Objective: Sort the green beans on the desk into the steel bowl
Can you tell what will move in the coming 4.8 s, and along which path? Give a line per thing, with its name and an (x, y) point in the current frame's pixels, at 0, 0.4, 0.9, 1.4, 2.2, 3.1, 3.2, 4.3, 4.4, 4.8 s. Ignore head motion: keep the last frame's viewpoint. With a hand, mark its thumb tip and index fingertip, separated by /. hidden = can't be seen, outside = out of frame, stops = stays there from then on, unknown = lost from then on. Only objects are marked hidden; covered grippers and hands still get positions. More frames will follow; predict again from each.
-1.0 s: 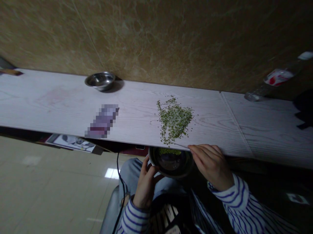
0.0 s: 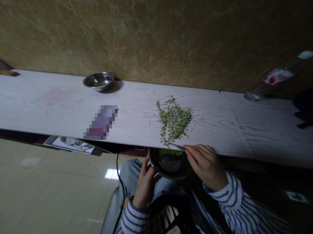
small knife: (180, 148) (181, 148) (179, 148) (180, 147) (177, 148) (177, 146) (178, 146) (176, 145) (175, 144) (175, 142)
right hand: (189, 153)/(182, 149) (190, 153)/(183, 149) (188, 155)/(181, 150) (188, 152)/(182, 148) (184, 152)/(178, 148) (184, 151)/(179, 147) (185, 151)/(180, 147) (184, 149)/(178, 144) (183, 149)/(178, 144) (182, 147)/(177, 143)

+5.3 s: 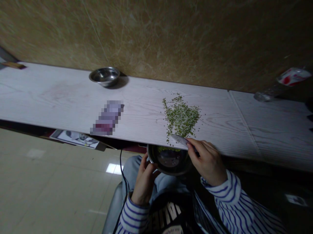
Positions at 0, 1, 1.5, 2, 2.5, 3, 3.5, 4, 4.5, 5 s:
steel bowl with green beans: (169, 159) (169, 159) (167, 158) (167, 159) (166, 158) (164, 156) stops
small knife: (182, 140) (182, 140) (181, 140) (180, 138) (175, 135) (172, 136) (172, 136) (168, 136) (164, 139) (164, 144)
left hand: (156, 162)/(153, 151) (156, 162)/(152, 152) (155, 162)/(150, 151) (154, 161)/(151, 151) (153, 160)/(149, 150) (151, 159)/(148, 149) stops
right hand: (190, 146)/(185, 141) (188, 145)/(184, 140) (188, 145)/(185, 140) (186, 142)/(182, 137) (180, 139)/(177, 135) (179, 140)/(175, 135) (179, 139)/(175, 136) (175, 139)/(170, 135) (171, 141)/(167, 139) (173, 146)/(168, 144)

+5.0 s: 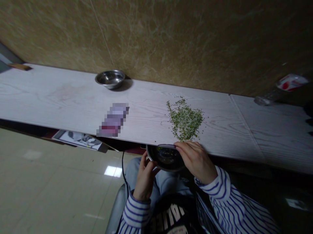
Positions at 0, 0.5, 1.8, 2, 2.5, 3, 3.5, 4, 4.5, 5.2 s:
steel bowl with green beans: (167, 157) (160, 158) (181, 166) (179, 166) (179, 164) (181, 165) (184, 165) (185, 166) stops
small knife: (170, 146) (161, 139) (196, 148) (192, 143) (194, 133) (206, 133) (204, 140) (212, 141) (210, 146) (207, 146)
left hand: (156, 160)/(151, 149) (149, 161)/(145, 151) (167, 168)/(162, 157) (166, 167)/(161, 157) (167, 164)/(161, 154) (169, 163)/(163, 153) (172, 165)/(165, 155) (173, 166)/(166, 155) (173, 166)/(166, 156) (175, 167)/(168, 156)
right hand: (179, 148)/(174, 145) (169, 141)/(164, 140) (205, 151)/(199, 148) (201, 146)/(195, 142) (202, 135)/(197, 131) (214, 137)/(209, 132) (212, 143)/(206, 139) (220, 146)/(216, 142) (219, 150)/(214, 145) (216, 151)/(211, 146)

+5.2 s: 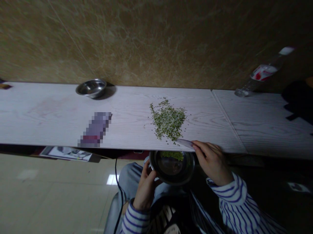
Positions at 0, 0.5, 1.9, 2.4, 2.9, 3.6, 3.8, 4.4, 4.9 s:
steel bowl with green beans: (172, 166) (172, 166) (166, 164) (168, 166) (168, 165) (169, 165) (169, 165) (172, 166) (172, 166)
small knife: (188, 144) (183, 144) (169, 147) (180, 144) (176, 132) (181, 125) (180, 128) (184, 136) (181, 140)
left hand: (159, 168)/(154, 158) (159, 168)/(155, 158) (153, 168)/(148, 156) (154, 167)/(150, 156) (155, 165)/(150, 156) (156, 165)/(151, 156) stops
right hand: (195, 147)/(191, 143) (191, 148)/(186, 144) (178, 150)/(172, 147) (188, 148)/(183, 144) (182, 132)/(178, 130) (188, 126)/(184, 124) (187, 130)/(183, 128) (190, 138)/(185, 135) (190, 142)/(184, 139)

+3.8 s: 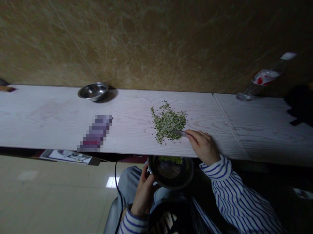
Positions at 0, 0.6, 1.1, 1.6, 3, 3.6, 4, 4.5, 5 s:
small knife: (181, 133) (185, 141) (182, 145) (184, 146) (182, 148) (178, 147) (176, 147) (174, 152) (181, 150)
right hand: (189, 135)/(184, 132) (192, 143)/(186, 140) (191, 147)/(185, 145) (193, 149)/(187, 146) (191, 150)/(186, 146) (187, 151)/(182, 147) (184, 151)/(179, 148) (183, 154)/(178, 152) (190, 154)/(184, 150)

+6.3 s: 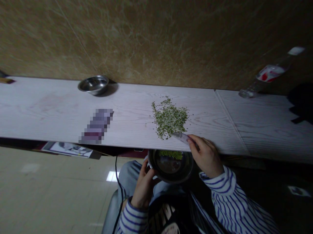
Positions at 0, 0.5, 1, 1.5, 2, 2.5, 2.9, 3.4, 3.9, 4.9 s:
small knife: (183, 138) (181, 140) (180, 141) (180, 140) (183, 139) (179, 136) (178, 136) (177, 136) (181, 140) (176, 135)
right hand: (190, 141)/(186, 137) (188, 143)/(185, 139) (188, 145)/(184, 140) (187, 143)/(183, 139) (189, 142)/(186, 138) (186, 140)/(182, 135) (185, 139)/(181, 134) (184, 139)/(180, 135) (189, 143)/(185, 139) (182, 137)/(178, 133)

